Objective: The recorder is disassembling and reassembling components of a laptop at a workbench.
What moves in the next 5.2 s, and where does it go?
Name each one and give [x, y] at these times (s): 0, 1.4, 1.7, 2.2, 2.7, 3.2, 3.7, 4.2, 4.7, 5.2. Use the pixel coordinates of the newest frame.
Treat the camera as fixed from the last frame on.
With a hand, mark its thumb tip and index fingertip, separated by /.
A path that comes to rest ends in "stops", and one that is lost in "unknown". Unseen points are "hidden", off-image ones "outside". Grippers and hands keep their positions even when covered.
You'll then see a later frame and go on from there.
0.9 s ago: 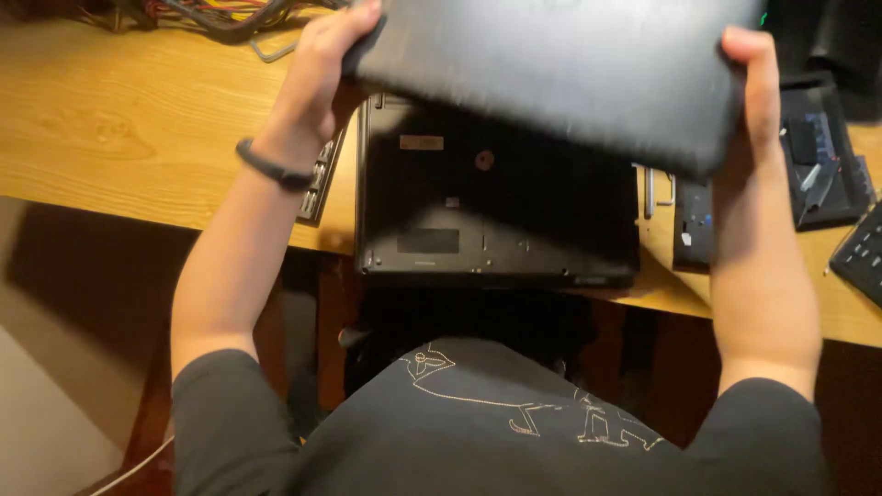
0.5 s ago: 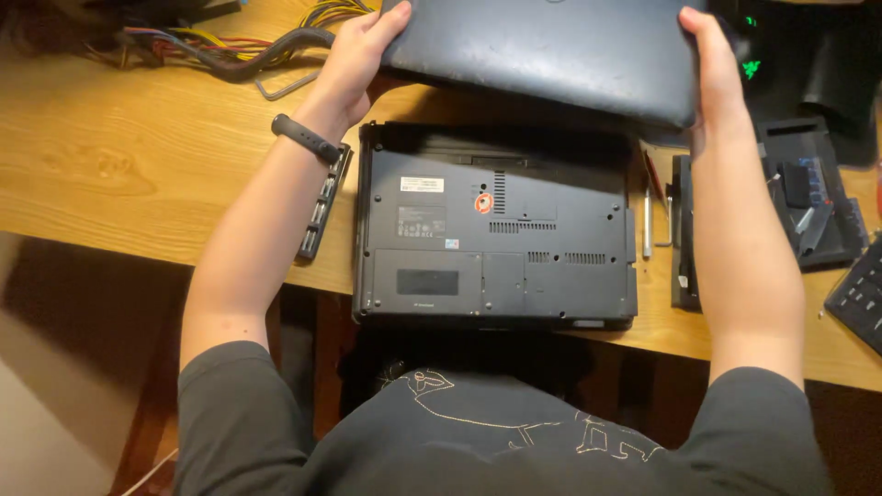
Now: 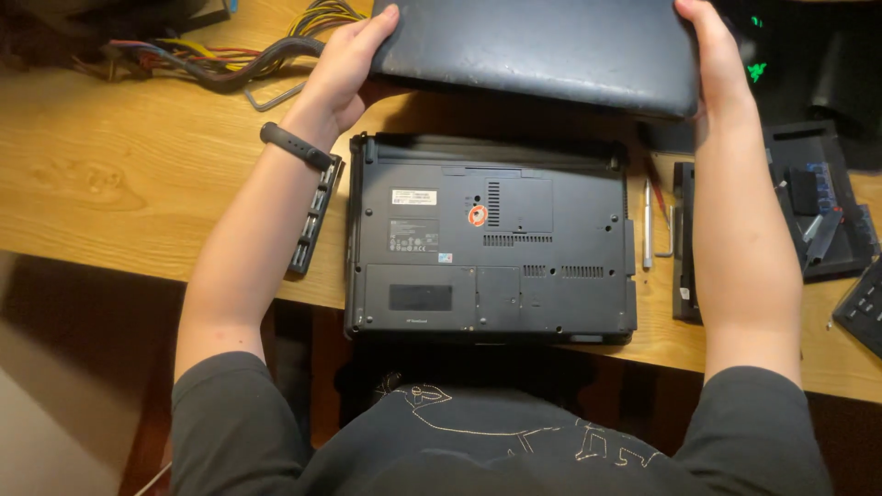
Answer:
dark blue-gray laptop: [535, 41] [575, 122] stops
silver HP laptop with black underside: [492, 238] [499, 224] [492, 227] [484, 234] [476, 239] [482, 256] [528, 238] [452, 151] [345, 159] [368, 203]
left hand: [391, 10]/[420, 25] [523, 367]/[547, 322] [523, 348]/[559, 319] [504, 370]/[546, 347] [546, 370]/[571, 345] [549, 463]/[603, 445] outside [415, 441]/[378, 424] [295, 458]/[309, 428] [271, 407]/[292, 345]
right hand: [686, 1]/[655, 7] [671, 324]/[654, 322] [611, 360]/[600, 382] [572, 399]/[547, 382] [616, 372]/[574, 368] [625, 457]/[582, 391] [517, 358]/[508, 324] [534, 318]/[511, 282] [564, 326]/[531, 288] [588, 341]/[552, 294]

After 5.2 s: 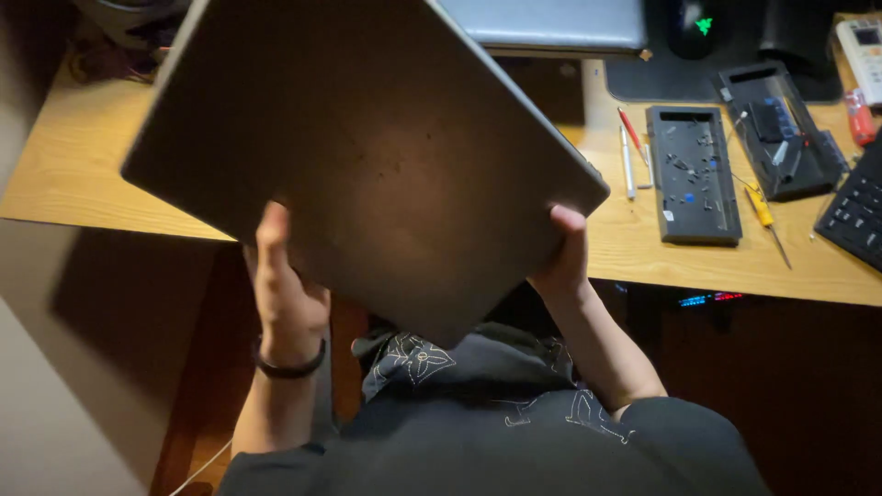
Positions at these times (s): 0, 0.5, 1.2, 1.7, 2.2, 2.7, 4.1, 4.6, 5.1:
silver HP laptop with black underside: [365, 152] [392, 182] [154, 197] [110, 193] [189, 170] [210, 171] [163, 190] [131, 195] [105, 159]
left hand: [276, 215]/[295, 183] [347, 279]/[373, 260] [80, 273]/[97, 245] [37, 251]/[60, 237] [56, 229]/[75, 216] [85, 213]/[106, 216] [190, 230]/[213, 257] [242, 127]/[245, 130] [282, 91]/[276, 79]
right hand: [557, 211]/[525, 185] [561, 179]/[520, 156] [479, 221]/[456, 200] [480, 224]/[462, 216] [477, 223]/[460, 215] [481, 227]/[463, 217] [475, 232]/[458, 232] [472, 246]/[455, 247] [520, 211]/[500, 209]

